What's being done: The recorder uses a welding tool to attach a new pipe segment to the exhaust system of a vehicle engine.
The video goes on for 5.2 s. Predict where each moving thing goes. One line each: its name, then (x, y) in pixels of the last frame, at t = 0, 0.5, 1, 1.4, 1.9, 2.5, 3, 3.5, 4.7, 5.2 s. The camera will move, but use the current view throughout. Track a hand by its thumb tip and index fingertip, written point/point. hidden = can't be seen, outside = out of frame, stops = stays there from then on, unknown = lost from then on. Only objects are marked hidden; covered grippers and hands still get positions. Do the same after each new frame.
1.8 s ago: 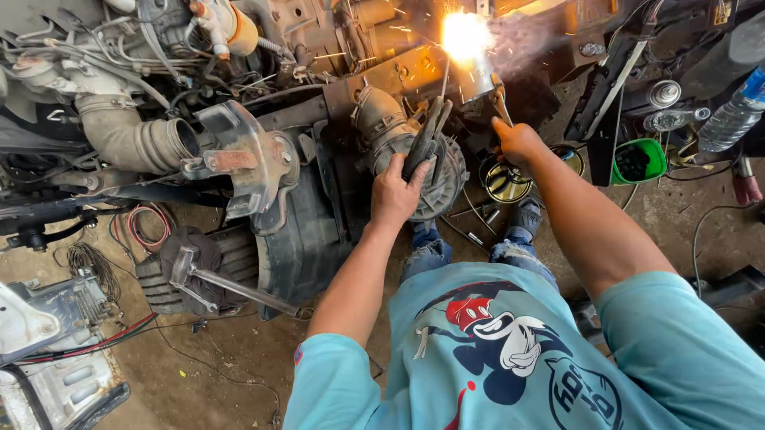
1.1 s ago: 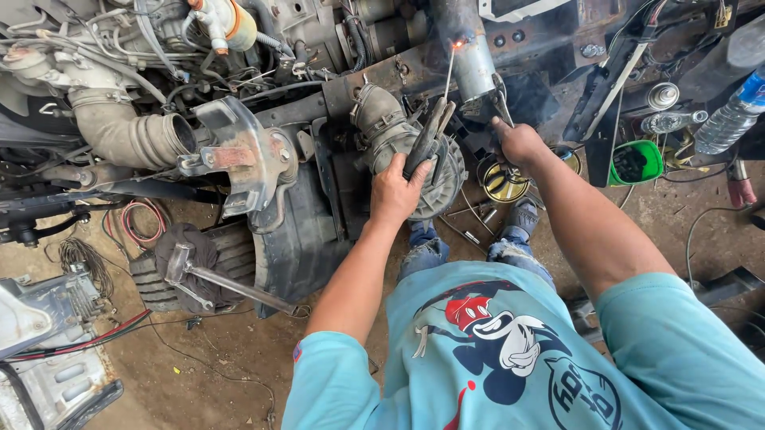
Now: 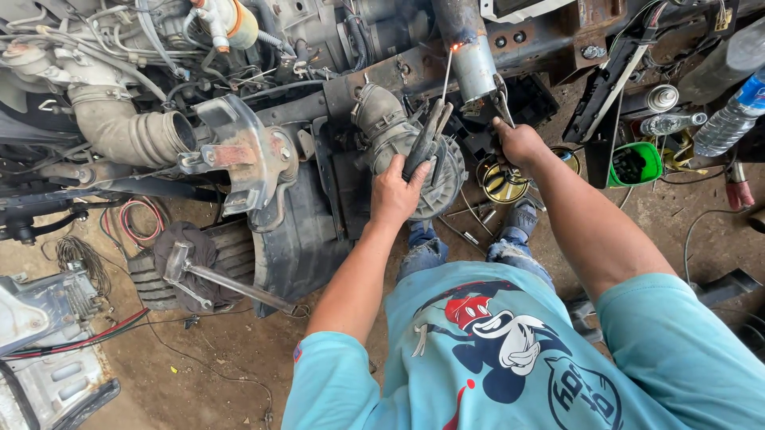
welding electrode holder: (427, 139) (428, 138) (423, 136) (425, 138) (427, 137) (422, 137) (426, 137) (427, 137) (442, 131) (438, 132)
metal locking pliers: (502, 103) (500, 102) (500, 102) (502, 103) (501, 103) (501, 103) (500, 103) (500, 105) (492, 113) (489, 111)
left hand: (428, 163)/(410, 168) (430, 163)/(412, 168) (427, 163)/(408, 160) (427, 164)/(408, 166) (429, 163)/(410, 168) (426, 163)/(408, 166) (428, 162)/(410, 164) (428, 163)/(410, 160) (442, 157)/(420, 154) (440, 159)/(417, 156)

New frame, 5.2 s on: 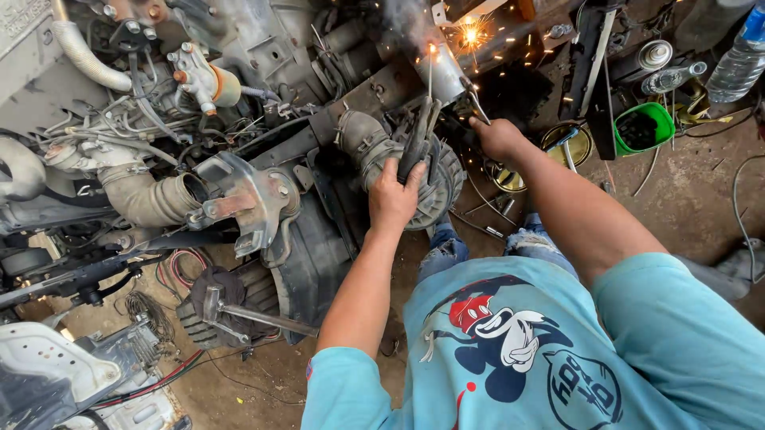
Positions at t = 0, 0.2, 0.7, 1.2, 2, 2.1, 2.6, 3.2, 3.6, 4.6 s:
right hand: (471, 119)/(482, 146) (471, 119)/(485, 143) (469, 120)/(480, 149) (469, 121)/(478, 149) (466, 122)/(479, 149) (465, 124)/(479, 150) (466, 123)/(480, 148) (467, 125)/(480, 150) (473, 137)/(474, 134) (467, 126)/(475, 141)

